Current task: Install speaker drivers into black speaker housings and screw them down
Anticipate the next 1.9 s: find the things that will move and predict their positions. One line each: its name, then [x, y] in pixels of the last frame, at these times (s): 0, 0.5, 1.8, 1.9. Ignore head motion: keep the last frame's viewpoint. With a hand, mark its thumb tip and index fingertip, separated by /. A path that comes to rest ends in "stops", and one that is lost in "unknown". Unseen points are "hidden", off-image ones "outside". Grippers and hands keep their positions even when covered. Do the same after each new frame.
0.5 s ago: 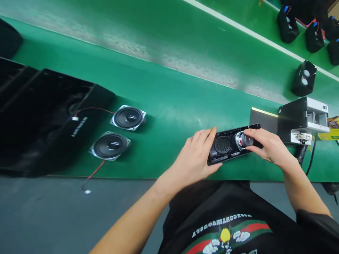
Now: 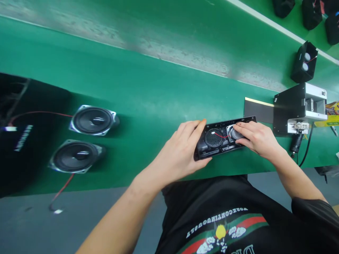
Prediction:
right hand: [235, 140]/[233, 127] [236, 139]/[234, 128] [265, 128]/[260, 118] [264, 128]/[259, 119]

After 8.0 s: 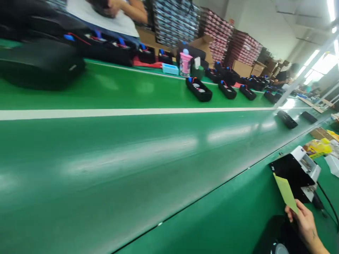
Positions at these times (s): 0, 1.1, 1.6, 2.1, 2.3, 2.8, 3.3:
black speaker housing: [278, 238] [278, 238] [278, 238] outside outside outside outside

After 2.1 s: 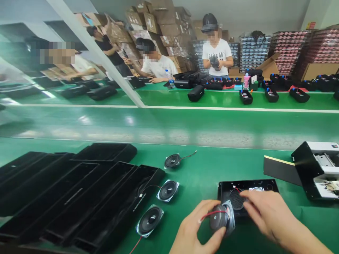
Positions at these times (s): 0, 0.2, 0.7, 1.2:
speaker driver with red wire: [231, 213] [226, 203] [240, 198] [240, 198]
right hand: [245, 206]/[238, 199] [244, 193]/[246, 195] [258, 196]/[255, 200] [259, 196]/[256, 200]

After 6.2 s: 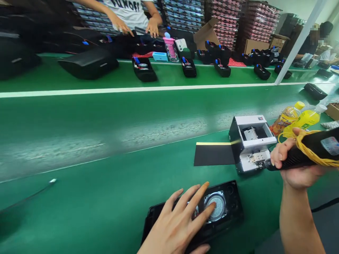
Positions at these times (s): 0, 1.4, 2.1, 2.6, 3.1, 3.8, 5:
electric screwdriver with yellow cord: [307, 150] [247, 158] [275, 164] [307, 171] [314, 144] [310, 146] [282, 185]
right hand: [335, 168]/[294, 135] [252, 177]/[224, 152] unknown

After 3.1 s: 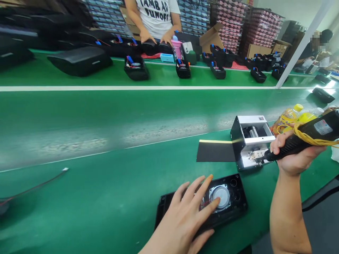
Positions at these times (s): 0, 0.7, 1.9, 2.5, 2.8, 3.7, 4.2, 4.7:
electric screwdriver with yellow cord: [306, 139] [303, 141] [277, 174] [212, 181] [210, 182] [216, 180] [212, 177] [270, 157]
left hand: [204, 221]/[219, 201] [193, 224]/[215, 202] [198, 240]/[216, 206] [203, 239]/[219, 203] [204, 238]/[220, 204] [204, 236]/[219, 203] [202, 240]/[219, 203] [200, 233]/[216, 206]
right hand: [335, 149]/[283, 145] outside/[287, 143] outside/[293, 147] [234, 198]/[207, 171] [231, 199]/[205, 172] [221, 183]/[201, 176] [219, 192]/[195, 176] [310, 166]/[263, 141]

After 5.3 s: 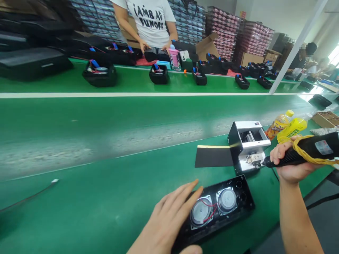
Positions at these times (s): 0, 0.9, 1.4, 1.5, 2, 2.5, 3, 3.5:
electric screwdriver with yellow cord: [306, 152] [307, 152] [300, 143] [297, 143] [285, 169] [232, 161] [224, 162] [219, 174]
right hand: [326, 161]/[285, 143] [316, 163]/[286, 144] [316, 153]/[282, 140] [315, 152]/[278, 143] outside/[294, 140] [242, 173]/[213, 164] [230, 181]/[203, 177] [225, 193]/[200, 194]

